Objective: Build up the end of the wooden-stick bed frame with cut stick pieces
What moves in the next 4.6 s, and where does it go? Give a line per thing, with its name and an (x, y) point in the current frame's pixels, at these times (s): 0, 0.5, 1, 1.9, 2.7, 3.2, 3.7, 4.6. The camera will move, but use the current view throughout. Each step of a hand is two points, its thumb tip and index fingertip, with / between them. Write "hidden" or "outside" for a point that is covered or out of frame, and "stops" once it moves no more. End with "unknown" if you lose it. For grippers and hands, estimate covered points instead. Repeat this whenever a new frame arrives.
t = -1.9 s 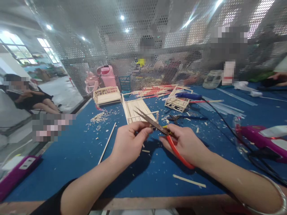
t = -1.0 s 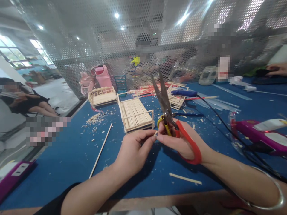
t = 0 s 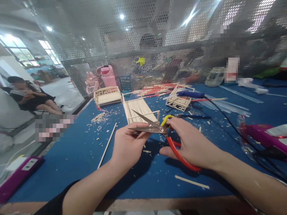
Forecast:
red and yellow handled scissors: (162, 130) (162, 130) (166, 134) (211, 118) (194, 130) (192, 124) stops
short cut wooden stick piece: (150, 127) (150, 128) (155, 135) (162, 146) (153, 147) (135, 129) (135, 125) (135, 125)
left hand: (151, 130)/(151, 129) (153, 131)/(154, 131) (152, 131)/(155, 131) (160, 147)/(167, 139) (154, 149)/(146, 153) (127, 130)/(128, 130) (129, 135)/(135, 128) (134, 128)/(135, 133)
right hand: (156, 150)/(161, 131) (156, 150)/(159, 132) (172, 143)/(169, 142) (202, 123)/(216, 133) (178, 131)/(182, 129) (136, 128)/(135, 131) (136, 125)/(134, 128) (144, 120)/(153, 133)

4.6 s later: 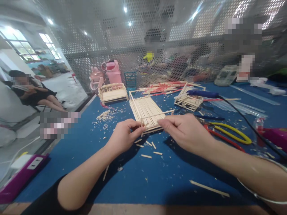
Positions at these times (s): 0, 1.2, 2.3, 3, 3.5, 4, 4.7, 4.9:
right hand: (158, 120)/(167, 133) (164, 135)/(167, 143) (211, 124)/(193, 135) unknown

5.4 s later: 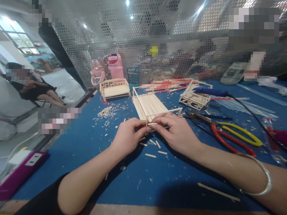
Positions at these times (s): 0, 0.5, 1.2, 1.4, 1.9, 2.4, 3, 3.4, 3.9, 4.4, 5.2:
short cut wooden stick piece: (152, 124) (150, 124) (150, 123) (150, 124) (152, 122) (150, 123) hidden hidden hidden (158, 119) (152, 123)
right hand: (152, 124)/(150, 128) (152, 124)/(150, 127) (155, 122)/(146, 122) (156, 121)/(146, 121) (159, 121)/(149, 121) (156, 122)/(147, 122) (171, 128)/(163, 128) (178, 132)/(169, 129) (155, 142)/(155, 143) (164, 122)/(155, 117) (156, 122)/(150, 121)

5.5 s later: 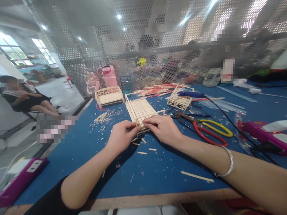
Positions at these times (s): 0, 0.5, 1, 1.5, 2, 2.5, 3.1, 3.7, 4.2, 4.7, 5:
red and yellow handled scissors: (194, 121) (194, 121) (194, 121) (194, 121) (194, 121) (194, 121) (213, 127) (171, 137) (171, 138) (172, 139) (174, 140)
short cut wooden stick piece: (142, 124) (141, 125) (142, 125) (141, 125) (146, 133) (150, 139) (156, 132) (165, 121) (167, 122) (165, 117) (171, 125)
left hand: (139, 128)/(140, 130) (140, 127)/(140, 130) (140, 126)/(140, 130) (141, 127)/(139, 131) (148, 135)/(145, 136) (148, 139)/(147, 140) (154, 122)/(148, 135) (162, 118)/(162, 124) (165, 120)/(164, 126) (164, 120)/(164, 133) (170, 127)/(169, 137)
right hand: (145, 124)/(140, 124) (145, 124)/(140, 125) (145, 124)/(139, 124) (144, 125)/(140, 125) (146, 135)/(147, 140) (186, 127)/(190, 127) (217, 149)/(209, 142) (182, 174)/(161, 141) (169, 164)/(163, 138) (172, 165)/(166, 155) (172, 166)/(165, 153)

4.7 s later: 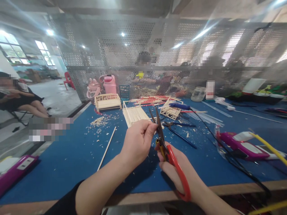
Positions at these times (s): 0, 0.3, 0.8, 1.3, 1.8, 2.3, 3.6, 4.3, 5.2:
red and yellow handled scissors: (161, 141) (164, 142) (166, 138) (182, 144) (178, 149) (178, 149) (175, 139) (183, 135) (188, 142)
blue hot glue gun: (180, 106) (180, 106) (180, 106) (180, 106) (180, 106) (180, 106) (180, 106) (180, 106) (180, 98)
short cut wooden stick piece: (157, 121) (161, 128) (156, 122) (150, 149) (141, 134) (134, 132) (133, 128) hidden hidden
left hand: (155, 124)/(155, 134) (160, 128)/(159, 138) (154, 125)/(155, 137) (149, 147)/(150, 151) (142, 137)/(141, 138) (136, 137)/(134, 134) (134, 131)/(133, 135) stops
right hand: (161, 164)/(156, 156) (161, 165)/(155, 154) (163, 156)/(163, 154) (186, 153)/(201, 157) (141, 134)/(141, 138) (138, 130)/(136, 133) (174, 154)/(179, 153) (190, 145)/(191, 148) (175, 103)/(178, 99)

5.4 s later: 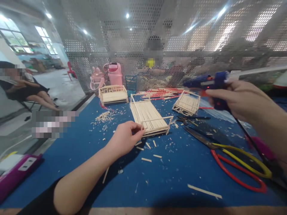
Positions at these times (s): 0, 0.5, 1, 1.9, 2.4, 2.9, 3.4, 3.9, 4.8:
blue hot glue gun: (211, 84) (179, 121) (175, 124) (174, 128) (172, 139) (169, 137) (169, 140) (175, 124) (170, 126)
left hand: (143, 131)/(143, 135) (146, 131)/(143, 136) (146, 135)/(143, 132) (141, 135)/(133, 133) (219, 172)/(223, 181) (199, 165)/(202, 177) (206, 176)/(206, 177) (157, 173)/(161, 178) (145, 165)/(148, 164)
right hand: (203, 92)/(203, 93) (182, 127)/(177, 132) (175, 130)/(186, 144) (174, 134)/(177, 141) (177, 139)/(167, 133) (175, 138)/(165, 132) (172, 140)/(163, 134) (174, 129)/(170, 136) (171, 129)/(171, 139)

